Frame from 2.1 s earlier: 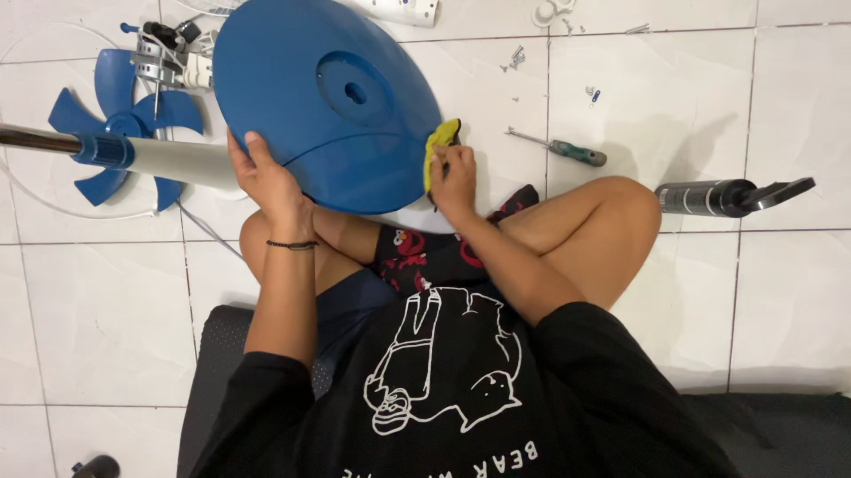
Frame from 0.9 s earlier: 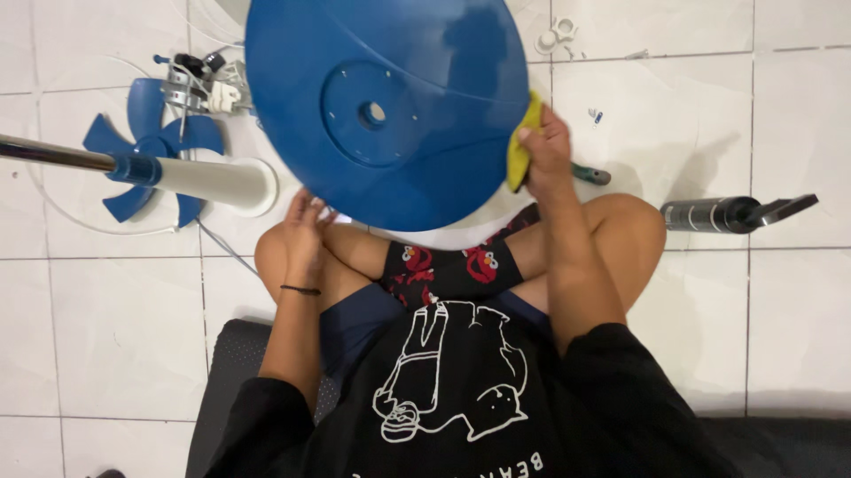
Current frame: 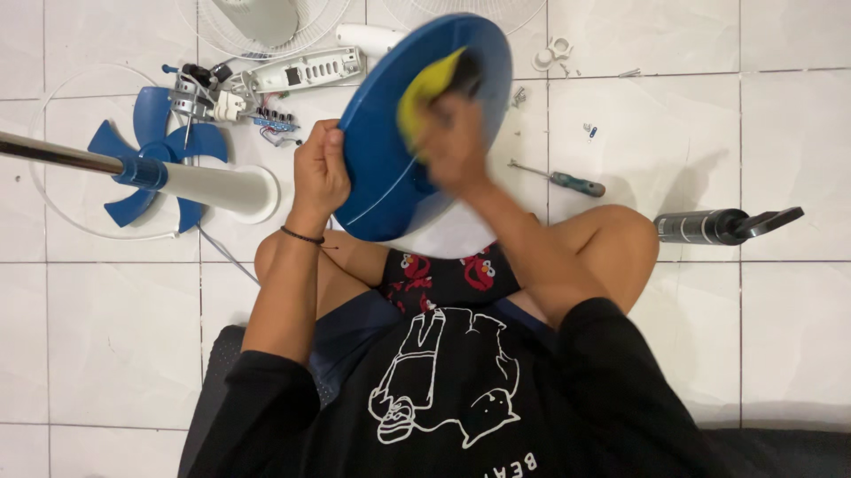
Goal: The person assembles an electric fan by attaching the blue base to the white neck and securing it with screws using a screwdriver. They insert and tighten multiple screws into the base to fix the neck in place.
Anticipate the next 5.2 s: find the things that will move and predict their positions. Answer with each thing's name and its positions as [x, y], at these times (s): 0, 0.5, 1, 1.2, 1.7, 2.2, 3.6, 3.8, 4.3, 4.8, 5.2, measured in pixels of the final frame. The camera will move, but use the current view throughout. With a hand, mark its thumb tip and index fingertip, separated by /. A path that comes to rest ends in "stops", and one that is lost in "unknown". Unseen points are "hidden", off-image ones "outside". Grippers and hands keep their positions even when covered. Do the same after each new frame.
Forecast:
round blue fan base: [419, 130] [411, 136] [383, 130] [386, 134] [411, 144] [420, 152] stops
yellow and grey cleaning cloth: [435, 96] [429, 33] [383, 198] [543, 116] [696, 109] [683, 126] [669, 137] stops
white fan neck with metal pole: [183, 181] [183, 181] [183, 181] [183, 181] [183, 181] [183, 181] [175, 149] [188, 135] [290, 142] [263, 116] [266, 89]
left hand: [336, 131]/[348, 135] [327, 139]/[339, 127] [298, 146]/[302, 146] [299, 144]/[303, 150] [322, 148]/[324, 157] [336, 157]/[335, 173] [187, 143]/[147, 141] [209, 131]/[173, 128] [270, 144]/[289, 123] [253, 114]/[259, 109] [254, 84]/[260, 79]
right hand: [417, 132]/[418, 106] [419, 35]/[419, 2] [400, 229]/[390, 219] [553, 133]/[550, 130] [689, 118]/[701, 108] [680, 128]/[686, 119] [580, 129]/[584, 124] [560, 131]/[561, 125] [426, 180]/[429, 151] [478, 165]/[481, 154] [465, 167]/[483, 153]

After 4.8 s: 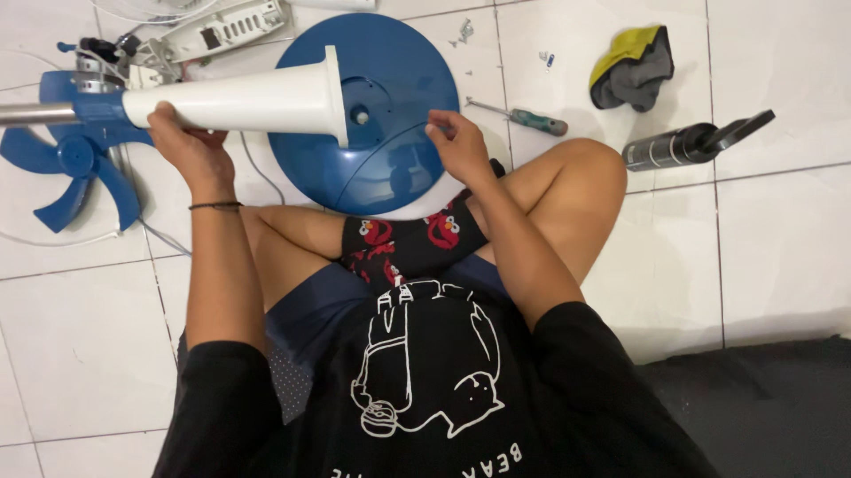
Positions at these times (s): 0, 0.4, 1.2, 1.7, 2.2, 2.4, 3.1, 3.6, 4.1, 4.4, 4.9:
white fan neck with metal pole: [170, 106] [164, 74] [172, 108] [212, 107] [146, 136] [174, 112] [317, 88] [321, 97] [232, 98] [282, 102] [306, 100]
left hand: [159, 105]/[167, 96] [149, 69]/[160, 60] [158, 112]/[165, 104] [221, 109]/[185, 101] [159, 140]/[120, 135] [195, 113]/[120, 119] [335, 93]/[293, 67] [355, 122]/[322, 92] [306, 112]/[281, 100] [332, 123]/[306, 102] [349, 125]/[312, 99]
right hand: [429, 129]/[432, 115] [418, 132]/[437, 113] [424, 124]/[470, 118] [437, 126]/[461, 123] [435, 121]/[465, 108] [432, 125]/[462, 108] [433, 120]/[462, 103] [439, 112]/[464, 105] [425, 139]/[454, 128] [428, 128]/[455, 118] [427, 134]/[454, 121]

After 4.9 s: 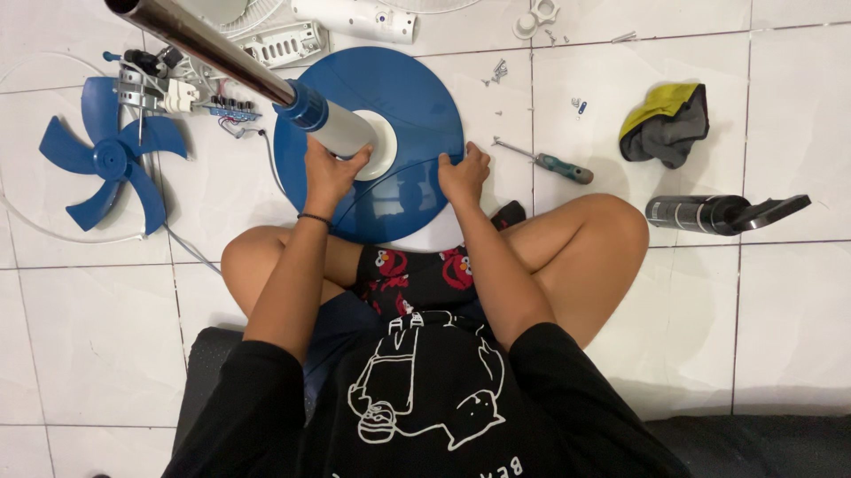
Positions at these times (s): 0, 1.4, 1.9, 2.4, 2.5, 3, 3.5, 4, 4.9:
white fan neck with metal pole: [330, 122] [193, 84] [316, 116] [321, 120] [324, 122] [331, 121] [332, 125] [323, 122] [324, 118]
left hand: [369, 147]/[335, 120] [294, 122]/[274, 103] [353, 149]/[332, 101] [358, 151]/[338, 112] [359, 152]/[341, 117] [363, 151]/[350, 129] [363, 151]/[350, 127] [368, 160]/[346, 125] [360, 121]/[338, 98]
right hand: [444, 157]/[472, 145] [389, 138]/[377, 127] [395, 143]/[394, 144] [395, 141]/[396, 146] [394, 142]/[397, 145] [394, 144]/[396, 144] [323, 158]/[329, 90] [292, 135]/[304, 111] [384, 151]/[398, 124]

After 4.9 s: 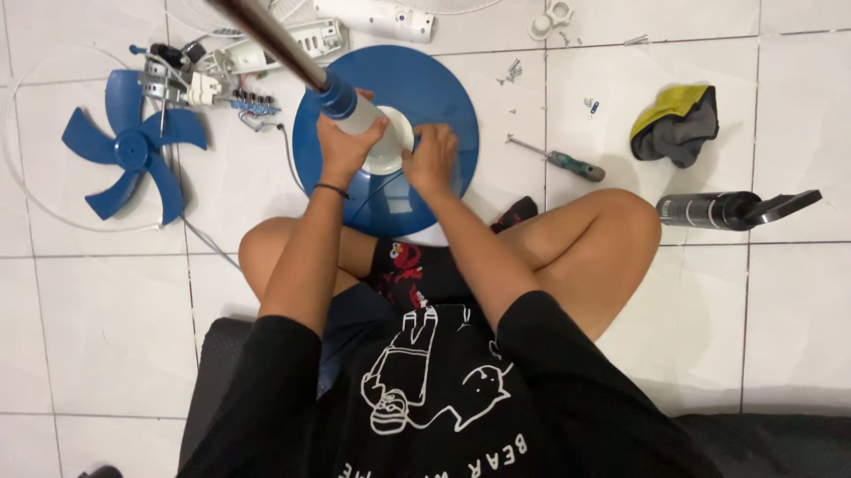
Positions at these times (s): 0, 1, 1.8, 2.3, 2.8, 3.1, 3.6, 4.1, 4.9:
round blue fan base: [387, 141] [387, 141] [387, 141] [387, 141] [386, 127] [384, 124] [372, 125] [366, 129] [365, 132]
white fan neck with metal pole: [354, 114] [358, 113] [140, 79] [207, 98] [327, 111] [352, 109] [331, 104] [332, 116] [323, 111]
left hand: [388, 119]/[369, 96] [389, 121]/[371, 99] [170, 90]/[214, 55] [291, 98]/[267, 91] [373, 122]/[347, 101] [388, 121]/[354, 103] [370, 117]/[338, 100] [375, 158]/[332, 115] [371, 161]/[336, 120]
right hand: [405, 152]/[419, 127] [409, 127]/[460, 105] [486, 160]/[485, 153] [450, 157]/[481, 150] [447, 145]/[475, 152] [443, 147]/[473, 151] [458, 126]/[458, 137] [429, 118]/[467, 111] [453, 118]/[455, 126]

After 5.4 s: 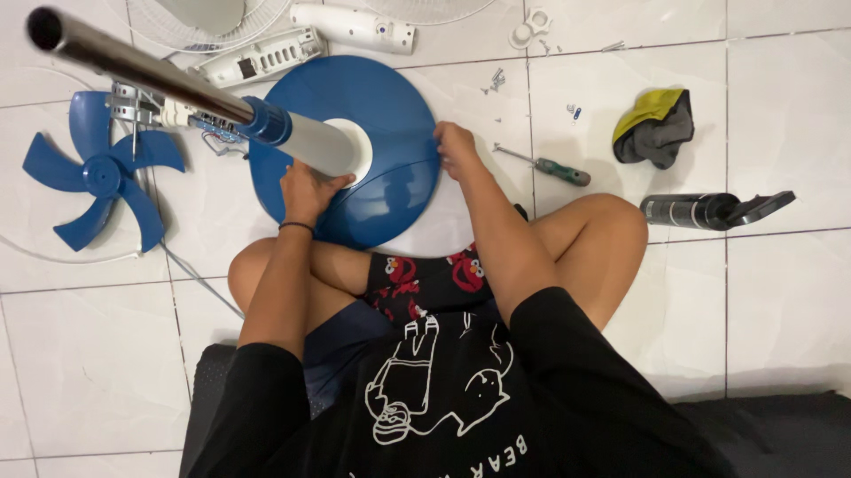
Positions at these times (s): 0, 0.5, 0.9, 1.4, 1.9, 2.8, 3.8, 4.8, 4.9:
round blue fan base: [347, 151] [380, 137] [379, 123] [356, 137] [269, 135] [222, 160] [385, 127] [447, 144] [446, 149]
white fan neck with metal pole: [300, 135] [203, 115] [195, 130] [200, 104] hidden hidden [276, 92] [289, 138] [289, 138]
left hand: [353, 180]/[321, 149] [350, 147]/[329, 130] [318, 135]/[296, 118] [317, 139]/[307, 124] [253, 145]/[250, 131] [215, 143]/[214, 130] [322, 114]/[308, 108] [342, 174]/[318, 173] [351, 180]/[320, 177]
right hand: [435, 133]/[437, 139] [448, 132]/[416, 128] [348, 193]/[351, 148] [330, 174]/[361, 121] [291, 153]/[310, 104] [254, 166]/[269, 118] [385, 141]/[398, 114] [444, 148]/[456, 127] [445, 155]/[458, 134]

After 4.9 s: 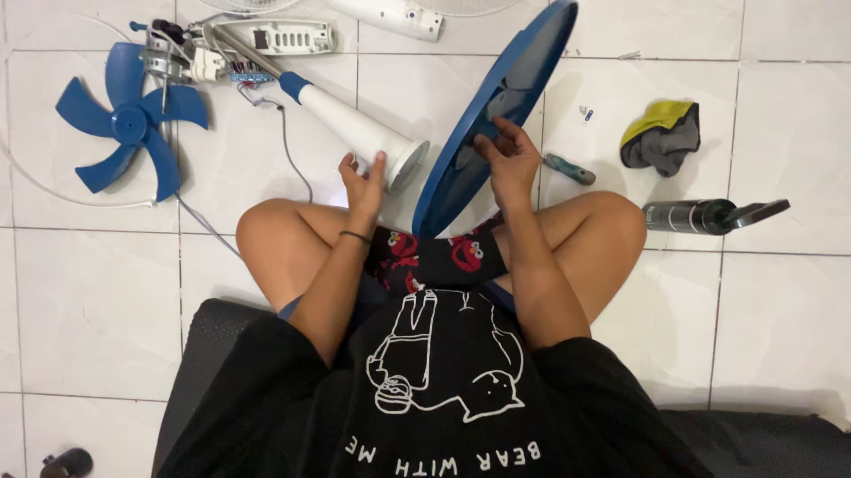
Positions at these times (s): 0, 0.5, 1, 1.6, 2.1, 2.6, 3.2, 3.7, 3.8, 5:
round blue fan base: [495, 118] [498, 98] outside outside outside outside outside outside outside hidden
white fan neck with metal pole: [326, 106] [318, 90] outside [360, 111] [355, 45] outside [397, 88] [431, 60] [439, 48] hidden
left hand: [381, 154]/[349, 149] [383, 153]/[377, 137] outside outside outside outside [440, 68]/outside [403, 115]/[395, 71] [426, 103]/[401, 53] [446, 48]/outside
right hand: [479, 137]/[494, 119] [480, 121]/[496, 97] [591, 14]/outside outside outside unknown

